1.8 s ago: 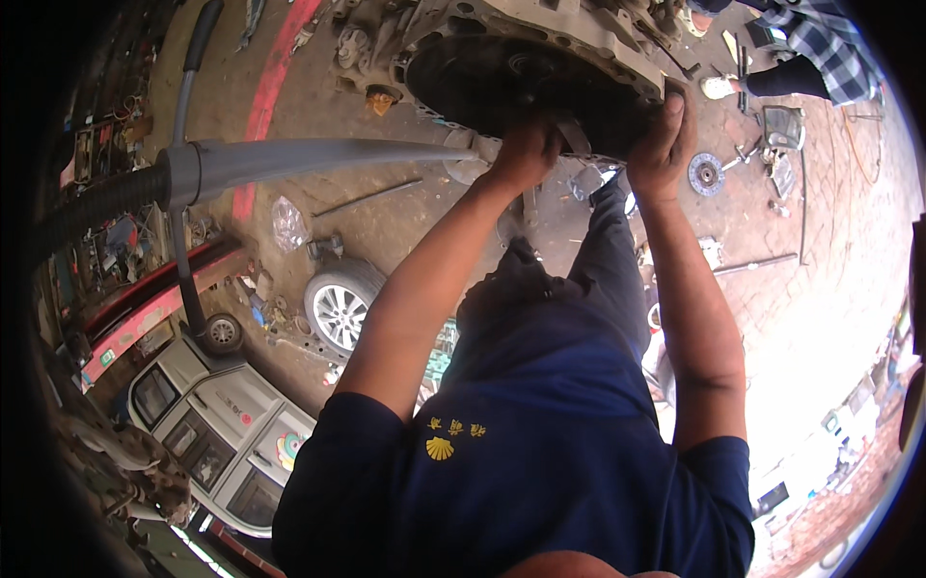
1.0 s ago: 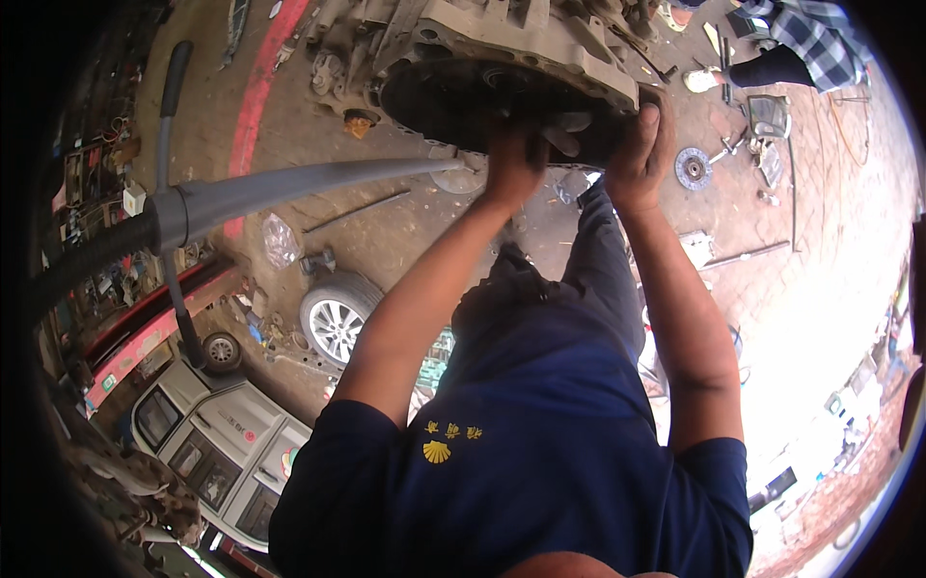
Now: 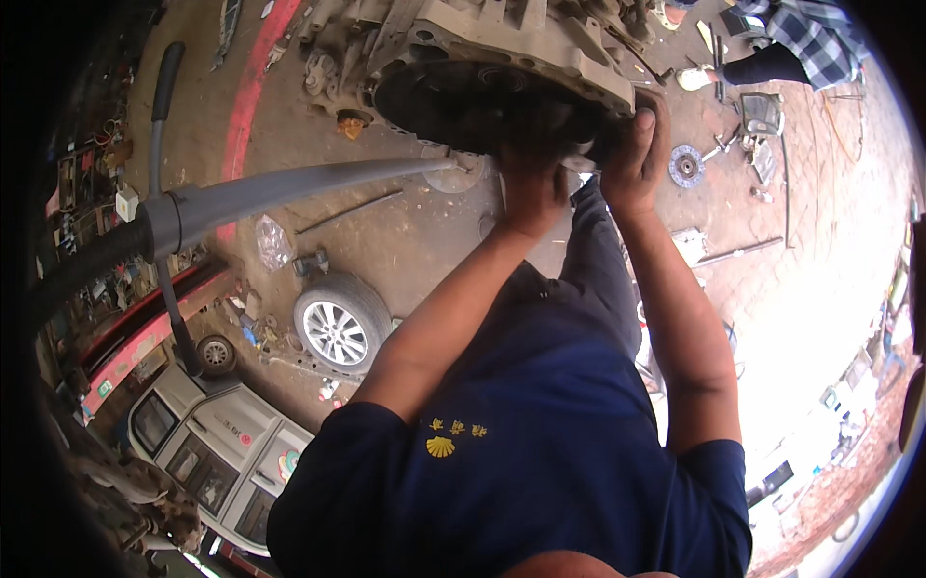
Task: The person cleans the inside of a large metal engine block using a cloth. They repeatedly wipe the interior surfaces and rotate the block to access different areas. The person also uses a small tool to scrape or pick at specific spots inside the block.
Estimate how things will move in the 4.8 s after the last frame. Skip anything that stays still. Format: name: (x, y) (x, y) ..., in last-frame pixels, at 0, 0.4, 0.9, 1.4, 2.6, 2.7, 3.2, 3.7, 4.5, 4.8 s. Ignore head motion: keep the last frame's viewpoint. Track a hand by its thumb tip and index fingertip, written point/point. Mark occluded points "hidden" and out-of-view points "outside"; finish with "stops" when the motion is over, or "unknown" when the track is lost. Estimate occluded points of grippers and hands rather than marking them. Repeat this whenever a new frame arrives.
dirty gray cloth: (570, 150) (572, 142) (561, 138) (581, 149) (515, 111) (513, 111) (498, 129) (510, 156) (509, 104) (490, 104)
left hand: (557, 161)/(568, 126) (558, 143)/(584, 116) (547, 151)/(549, 118) (583, 170)/(594, 134) (507, 119)/(505, 92) (509, 120)/(505, 92) (470, 107)/(484, 96) (501, 149)/(516, 143) (351, 59)/(341, 20) (408, 7)/outside
right hand: (645, 112)/(624, 95) (643, 109)/(623, 96) (642, 109)/(621, 95) (641, 113)/(623, 96) (640, 115)/(622, 98) (639, 115)/(621, 97) (635, 117)/(618, 99) (635, 120)/(629, 102) (501, 119)/(510, 89) (493, 123)/(494, 85)

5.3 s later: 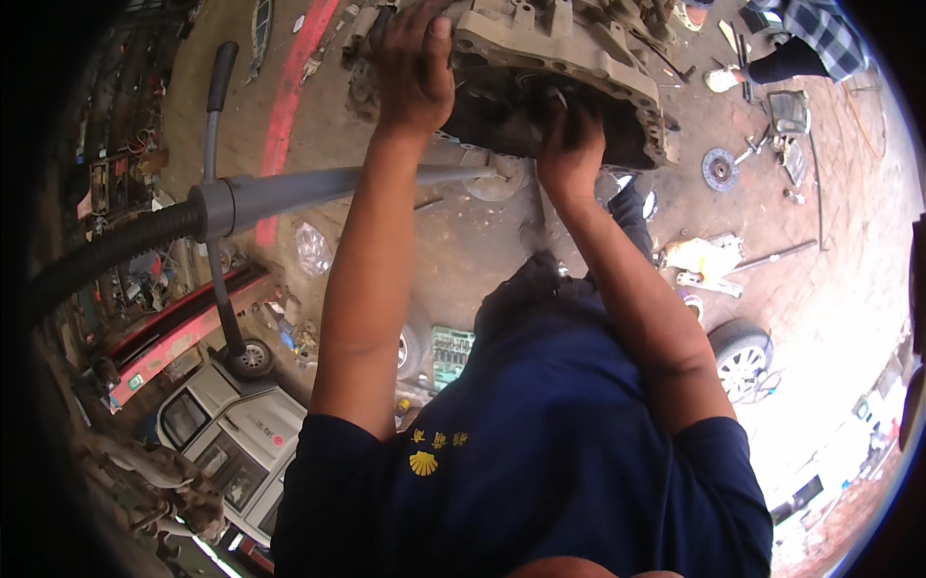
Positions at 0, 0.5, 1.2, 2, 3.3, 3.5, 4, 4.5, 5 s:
dirty gray cloth: (554, 104) (573, 139) (527, 116) (526, 123) (531, 114) (530, 125) (510, 131) (522, 136) (535, 145)
left hand: (447, 15)/outside (429, 19)/outside (446, 15)/outside (426, 35)/(448, 15) (444, 19)/(467, 2) (429, 45)/(441, 10) (402, 70)/(393, 31) (388, 81)/(380, 46) (400, 54)/(403, 13)
right hand: (554, 110)/(557, 93) (594, 113)/(575, 95) (534, 85)/(518, 97) (532, 100)/(522, 110) (532, 72)/(512, 83) (553, 91)/(532, 114) (520, 89)/(497, 90) (565, 106)/(535, 119) (575, 123)/(530, 117)

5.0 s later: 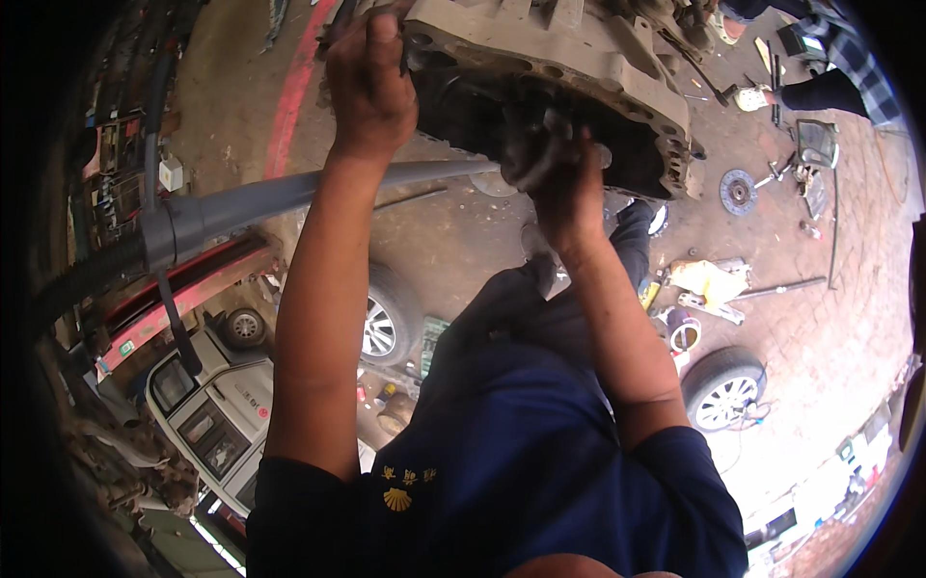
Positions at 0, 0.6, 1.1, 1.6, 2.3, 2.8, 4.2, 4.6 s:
large metal engine block: (538, 78) (526, 68) (520, 68) (529, 72) (542, 80) stops
dirty gray cloth: (535, 152) (547, 130) (545, 124) (543, 141) (530, 190) (524, 129) (533, 147) (532, 134)
left hand: (381, 43)/outside (423, 9)/outside (427, 8)/outside (412, 14)/(440, 5) (383, 37)/(410, 9) (382, 24)/(414, 7) (394, 20)/(412, 27) (406, 17)/(408, 47)
right hand: (584, 130)/(533, 118) (578, 90)/(533, 78) (544, 78)/(529, 85) (581, 101)/(557, 110) (546, 162)/(545, 162) (560, 87)/(525, 85) (567, 97)/(543, 89) (577, 92)/(547, 78)

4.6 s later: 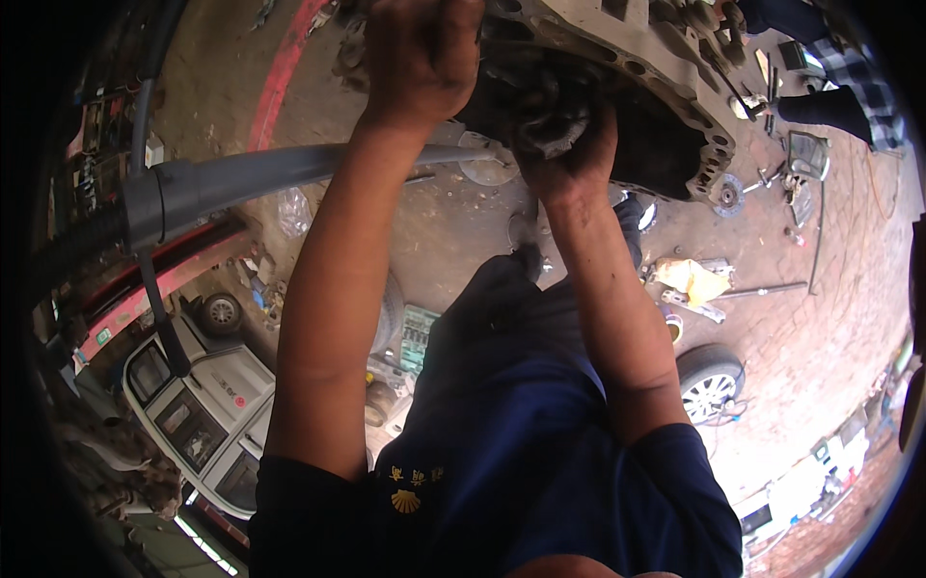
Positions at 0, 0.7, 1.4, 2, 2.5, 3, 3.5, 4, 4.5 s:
large metal engine block: (586, 69) (571, 68) (510, 47) (504, 10) outside outside (567, 41) (551, 53) (549, 51)
dirty gray cloth: (550, 123) (564, 179) (599, 265) (614, 392) (587, 342) (583, 359) (591, 278) hidden hidden
left hand: outside/(444, 18) (395, 29)/outside (329, 24)/outside outside outside (276, 9)/outside (421, 11)/(421, 20) (508, 23)/outside (521, 32)/outside
right hand: (599, 87)/(572, 69) (530, 164)/(533, 181) (601, 260)/(608, 245) (616, 393)/(621, 397) (590, 335)/(597, 339) (585, 366)/(592, 365) (597, 295)/(595, 298) unknown

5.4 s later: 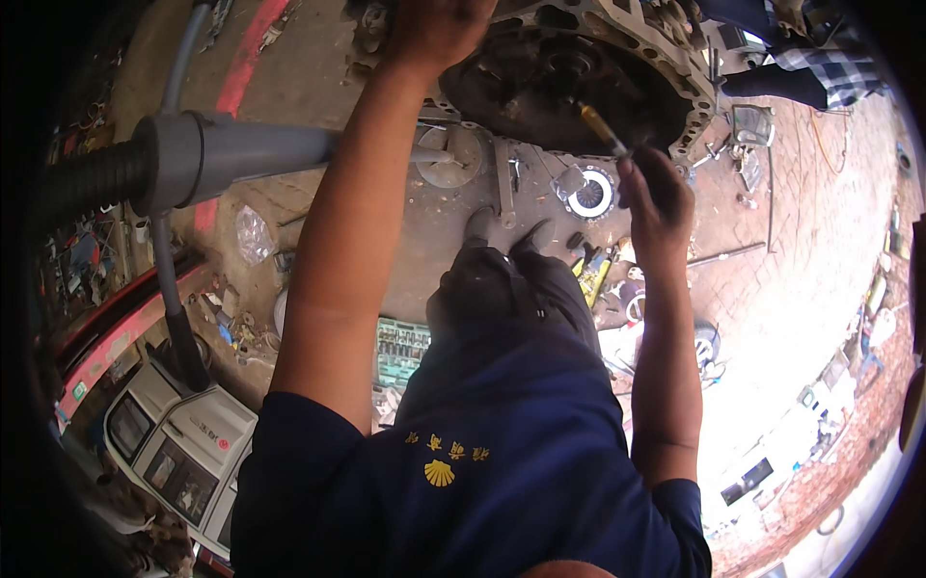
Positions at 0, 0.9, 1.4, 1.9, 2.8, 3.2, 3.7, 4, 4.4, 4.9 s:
large metal engine block: (564, 58) (553, 49) (553, 46) (549, 46) (556, 44) (559, 45) (564, 49) (577, 43) (553, 57) (549, 63)
small yellow-handled tool: (602, 130) hidden hidden hidden hidden (601, 147) (583, 200) (730, 173) (689, 133) (690, 131)
right hand: (622, 165)/(621, 157) (611, 98)/(619, 84) (607, 83)/(621, 79) (612, 84)/(624, 77) (609, 89)/(628, 79) (606, 149)/(601, 146) (581, 216)/(593, 188) (715, 148)/(697, 151) (672, 121)/(660, 126) (673, 124)/(662, 126)

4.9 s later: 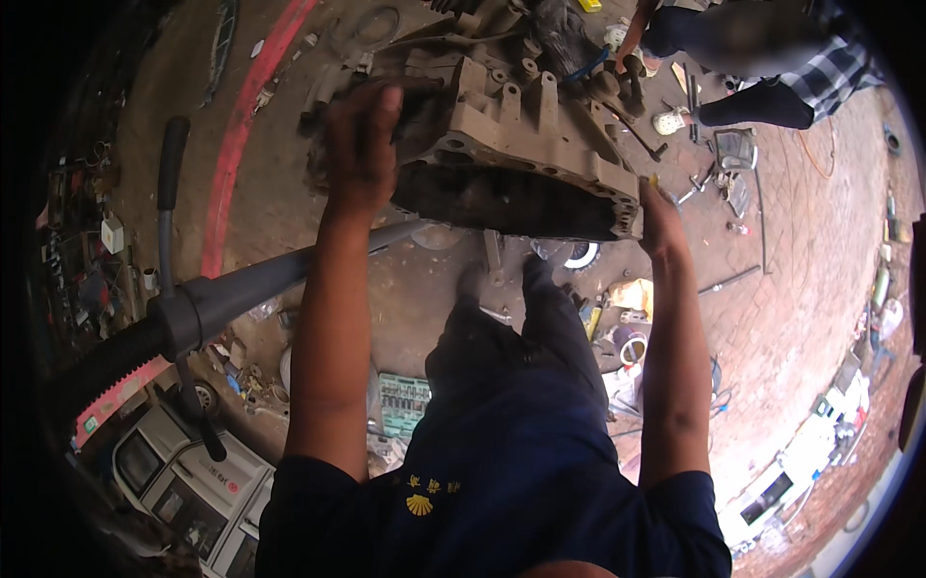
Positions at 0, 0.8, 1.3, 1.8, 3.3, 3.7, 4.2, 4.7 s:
left hand: (382, 92)/(415, 85) (415, 87)/(420, 93) (407, 88)/(394, 80) (408, 73)/(400, 105) (411, 70)/(410, 91) (402, 79)/(398, 76) (400, 73)/(388, 102) (412, 69)/(417, 91)
right hand: (635, 179)/(625, 182) (647, 178)/(626, 176) (644, 171)/(629, 164) stops

